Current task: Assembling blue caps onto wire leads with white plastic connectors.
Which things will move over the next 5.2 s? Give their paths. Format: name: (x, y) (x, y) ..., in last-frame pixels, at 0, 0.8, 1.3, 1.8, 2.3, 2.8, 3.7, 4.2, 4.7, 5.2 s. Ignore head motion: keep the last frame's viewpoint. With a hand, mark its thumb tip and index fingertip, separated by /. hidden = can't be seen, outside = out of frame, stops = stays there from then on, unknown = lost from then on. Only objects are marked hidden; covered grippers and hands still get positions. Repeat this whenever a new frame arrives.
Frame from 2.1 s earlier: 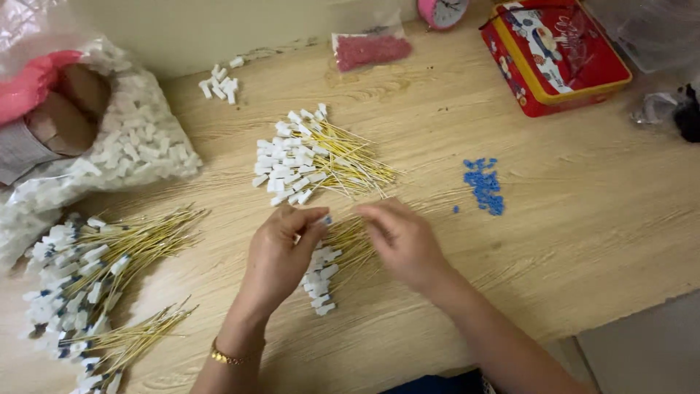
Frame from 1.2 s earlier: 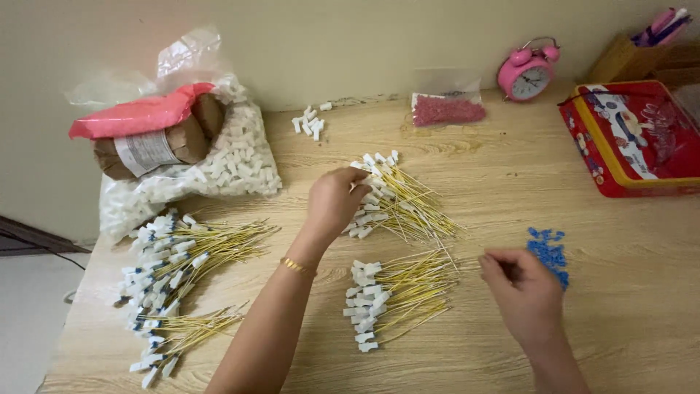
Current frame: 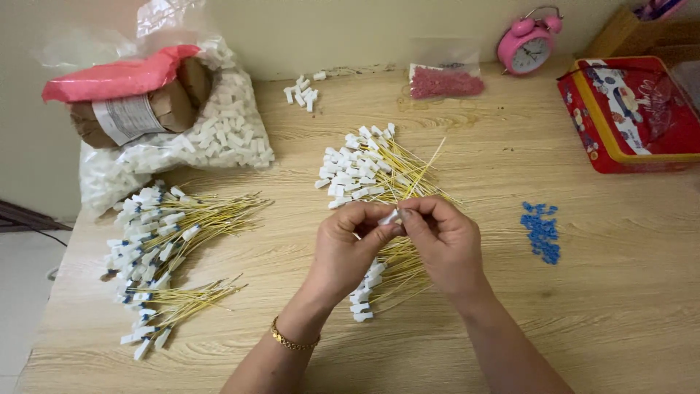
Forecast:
yellow wire lead with white connector: hidden hidden hidden hidden (394, 177) (408, 187) (397, 208) (402, 227) hidden hidden
small blue cap: (399, 213) (394, 230) hidden hidden hidden hidden hidden hidden hidden hidden
small blue cap: hidden hidden hidden hidden hidden hidden (395, 213) (391, 229) hidden hidden
left hand: (405, 226)/(401, 210) (401, 238)/(395, 225) (358, 229)/(354, 220) (361, 202)/(361, 193) (372, 220)/(373, 202) (387, 224)/(388, 211) (401, 229)/(395, 214) (391, 239)/(389, 225) (360, 191)/(364, 181) (373, 215)/(361, 211)
right hand: (400, 213)/(395, 204) (406, 237)/(393, 226) (547, 212)/(547, 201) (526, 208)/(534, 205) (532, 200)/(533, 199) (500, 211)/(497, 199) (406, 222)/(393, 210) (420, 234)/(407, 221) (517, 213)/(522, 215) (478, 232)/(480, 217)

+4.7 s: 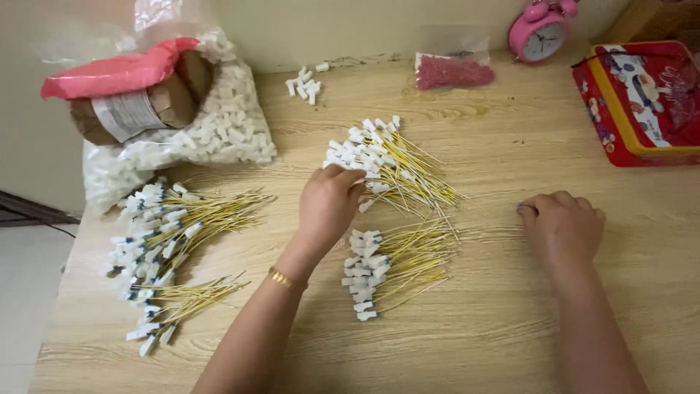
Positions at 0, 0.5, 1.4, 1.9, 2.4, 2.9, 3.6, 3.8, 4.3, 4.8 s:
yellow wire lead with white connector: hidden (382, 196) (407, 196) (410, 200) (404, 204) (393, 230) hidden hidden hidden hidden
yellow wire lead with white connector: hidden hidden hidden hidden hidden hidden (383, 178) (386, 163) (374, 175) (428, 190)
small blue cap: hidden (480, 213) (398, 217) (399, 217) (396, 221) hidden hidden hidden hidden hidden
small blue cap: hidden hidden hidden hidden hidden hidden hidden hidden (537, 188) (404, 214)
left hand: (359, 184)/(363, 174) (372, 209)/(360, 205) (406, 237)/(395, 211) (397, 238)/(392, 213) (389, 230)/(390, 213) (368, 238)/(370, 228) (368, 181)/(367, 171) (359, 167)/(369, 142) (339, 189)/(339, 175) (394, 227)/(392, 205)
right hand: (522, 206)/(528, 208) (479, 226)/(482, 211) (401, 217)/(399, 209) (401, 226)/(395, 214) (397, 233)/(392, 215) (477, 238)/(473, 228) (560, 205)/(560, 197) (548, 205)/(546, 201) (541, 198)/(541, 187) (411, 220)/(406, 209)

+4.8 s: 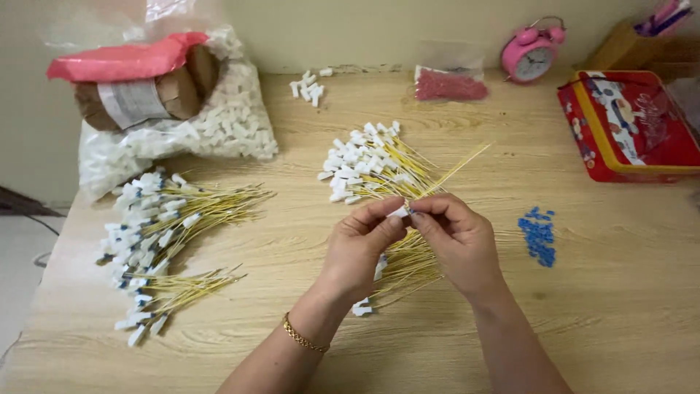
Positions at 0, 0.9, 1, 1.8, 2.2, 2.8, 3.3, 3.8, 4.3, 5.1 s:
yellow wire lead with white connector: (432, 188) (417, 199) (421, 200) hidden hidden hidden hidden hidden hidden hidden
yellow wire lead with white connector: hidden hidden hidden hidden (421, 163) (399, 187) (406, 203) (406, 203) (424, 187) (404, 204)
left hand: (399, 223)/(396, 202) (405, 228)/(400, 210) (404, 229)/(400, 211) (386, 216)/(379, 191) (415, 161)/(409, 157) (375, 187)/(373, 168) (383, 210)/(383, 190) (385, 208)/(384, 191) (397, 225)/(396, 198) (395, 221)/(396, 202)
right hand: (416, 216)/(412, 206) (407, 226)/(402, 211) (407, 232)/(402, 216) (543, 224)/(542, 215) (564, 218)/(563, 214) (540, 204)/(542, 199) (413, 209)/(412, 201) (411, 212)/(413, 201) (404, 215)/(411, 207) (402, 219)/(399, 204)

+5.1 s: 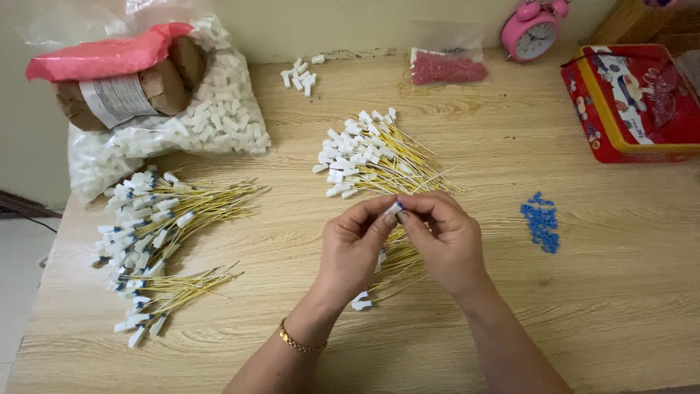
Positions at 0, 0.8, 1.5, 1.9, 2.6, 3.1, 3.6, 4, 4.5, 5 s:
yellow wire lead with white connector: (402, 201) (412, 201) (402, 207) (409, 228) hidden hidden hidden hidden hidden hidden
yellow wire lead with white connector: hidden hidden hidden hidden hidden (359, 141) (389, 186) (416, 178) (424, 186) (420, 189)
small blue cap: (399, 205) (403, 211) (399, 207) (391, 231) hidden hidden hidden hidden hidden hidden
left hand: (394, 220)/(395, 199) (403, 223)/(404, 204) (398, 220)/(398, 202) (388, 238)/(392, 226) (371, 165)/(372, 159) (346, 125)/(349, 114) (361, 195)/(367, 179) (385, 213)/(384, 195) (394, 218)/(395, 202) (406, 226)/(408, 210)
right hand: (401, 217)/(398, 202) (407, 212)/(404, 209) (406, 222)/(401, 207) (442, 229)/(436, 211) (578, 229)/(575, 220) (540, 199)/(541, 195) (530, 202)/(532, 200) (438, 223)/(432, 212) (407, 210)/(402, 204) (412, 217)/(404, 208)

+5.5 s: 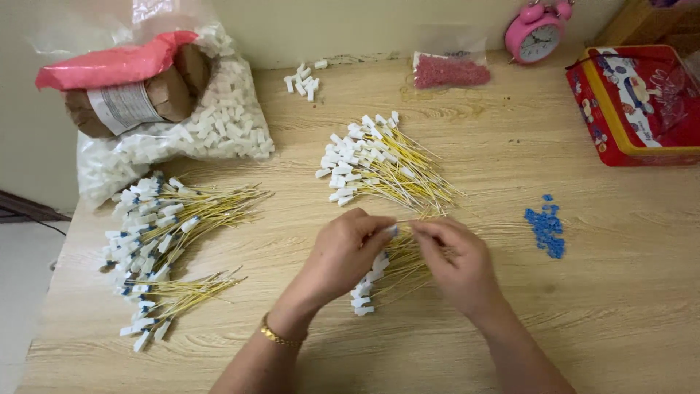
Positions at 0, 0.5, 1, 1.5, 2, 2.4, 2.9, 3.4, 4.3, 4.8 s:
yellow wire lead with white connector: (411, 227) (395, 223) (395, 223) (395, 223) hidden hidden hidden hidden hidden hidden
yellow wire lead with white connector: hidden hidden (384, 156) (362, 166) (424, 178) (422, 177) (425, 180) (416, 199) (401, 224) (401, 224)
small blue cap: hidden hidden hidden hidden hidden (404, 207) (409, 209) (403, 209) (385, 223) (385, 223)
left hand: (391, 236)/(393, 225) (373, 157)/(374, 155) (372, 159)/(379, 147) (343, 164)/(342, 156) (380, 201)/(382, 183) (400, 223)/(398, 204) (403, 227)/(402, 209) (396, 223)/(399, 210) (348, 182)/(351, 170) (375, 167)/(367, 153)
right hand: (419, 239)/(411, 230) (589, 204)/(591, 193) (547, 197)/(550, 199) (542, 199)/(547, 196) (456, 204)/(462, 188) (399, 215)/(400, 203) (410, 211)/(410, 206) (400, 222)/(400, 209) (555, 227)/(558, 213) (562, 219)/(565, 210)

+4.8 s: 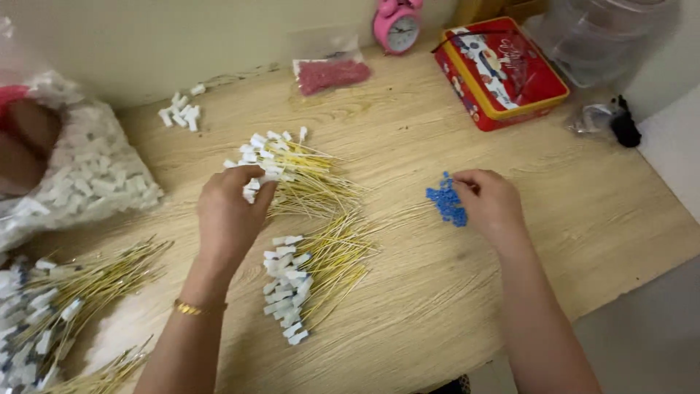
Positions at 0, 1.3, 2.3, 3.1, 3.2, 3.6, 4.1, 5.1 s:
yellow wire lead with white connector: (289, 182) (324, 189) (311, 209) (314, 237) (314, 237) (314, 237) (314, 237) hidden
yellow wire lead with white connector: hidden hidden hidden hidden (277, 151) (253, 139) (276, 210) (316, 198)
small blue cap: hidden (301, 223) (297, 233) (299, 238) (299, 238) (299, 241) (299, 241) hidden
left hand: (273, 187)/(261, 175) (299, 236)/(291, 216) (296, 237)/(289, 224) (257, 154)/(267, 142) (256, 150)/(263, 144) (227, 132)/(228, 123) (247, 230)/(249, 211) (290, 237)/(293, 225)
right hand: (453, 189)/(454, 180) (298, 226)/(295, 222) (302, 247)/(288, 230) (484, 195)/(483, 183) (484, 196)/(480, 184) (444, 188)/(442, 182) (449, 179)/(445, 176) (315, 238)/(312, 224)

